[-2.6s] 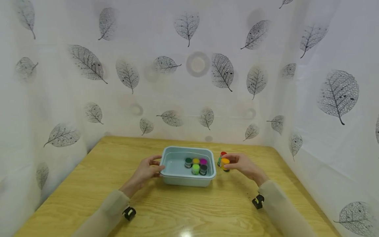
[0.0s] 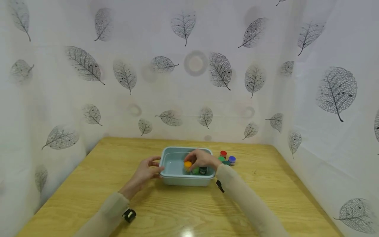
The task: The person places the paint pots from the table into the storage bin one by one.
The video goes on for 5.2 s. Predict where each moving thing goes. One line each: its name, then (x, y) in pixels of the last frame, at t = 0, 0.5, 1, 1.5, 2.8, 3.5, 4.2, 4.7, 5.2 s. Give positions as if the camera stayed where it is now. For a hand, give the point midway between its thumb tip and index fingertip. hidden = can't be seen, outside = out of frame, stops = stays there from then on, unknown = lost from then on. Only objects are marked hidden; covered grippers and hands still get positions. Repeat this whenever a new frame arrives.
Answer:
right hand: (186, 167) (186, 168) (186, 168) (186, 159) (203, 153) (216, 156) (225, 162) (225, 164) (224, 169)

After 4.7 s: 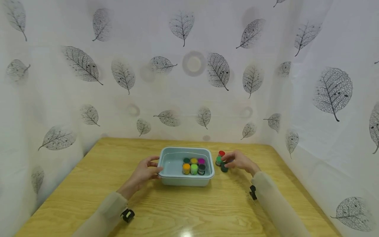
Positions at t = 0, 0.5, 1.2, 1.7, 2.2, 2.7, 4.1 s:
dark teal paint pot: (224, 167) (225, 169) (223, 169) (218, 162) (214, 150) (200, 151) (186, 155)
right hand: (223, 164) (223, 169) (221, 170) (216, 163) (212, 149) (198, 149) (183, 155)

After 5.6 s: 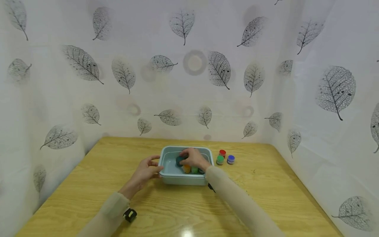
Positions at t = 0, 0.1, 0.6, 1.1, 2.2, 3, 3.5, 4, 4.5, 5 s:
right hand: (179, 160) (180, 160) (180, 160) (182, 158) (196, 151) (216, 147) (221, 153) (220, 155) (218, 158) (217, 161)

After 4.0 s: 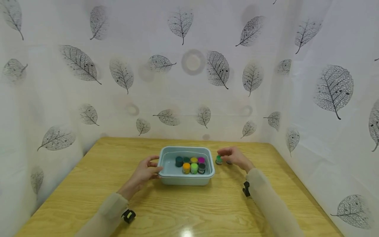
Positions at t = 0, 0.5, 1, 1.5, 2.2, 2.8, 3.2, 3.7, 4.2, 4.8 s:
green paint pot: (219, 160) (219, 160) (218, 161) (218, 162) (217, 158) (216, 152) (209, 152) (200, 157) (191, 160) (183, 165)
right hand: (219, 155) (217, 157) (217, 161) (216, 163) (214, 158) (213, 151) (206, 152) (196, 157) (189, 159) (180, 164)

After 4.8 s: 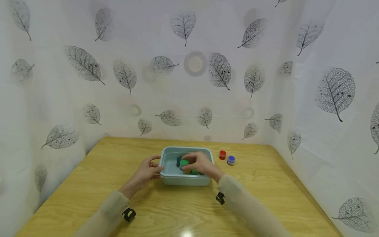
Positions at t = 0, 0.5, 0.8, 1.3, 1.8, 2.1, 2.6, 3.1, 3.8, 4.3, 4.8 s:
right hand: (181, 164) (179, 166) (179, 168) (178, 169) (177, 168) (178, 167) (181, 164) (186, 160) (198, 154) (208, 152) (218, 150)

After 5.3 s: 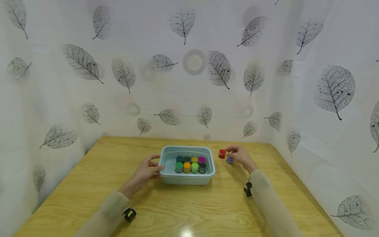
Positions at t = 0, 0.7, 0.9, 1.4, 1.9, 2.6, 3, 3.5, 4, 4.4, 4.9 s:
blue paint pot: (230, 160) (230, 160) (230, 159) (230, 160) (228, 159) (220, 151) (215, 151) (206, 152) (197, 153) (190, 156) (182, 159)
right hand: (226, 153) (229, 158) (230, 158) (229, 159) (226, 158) (218, 151) (212, 150) (204, 151) (194, 152) (187, 156) (179, 159)

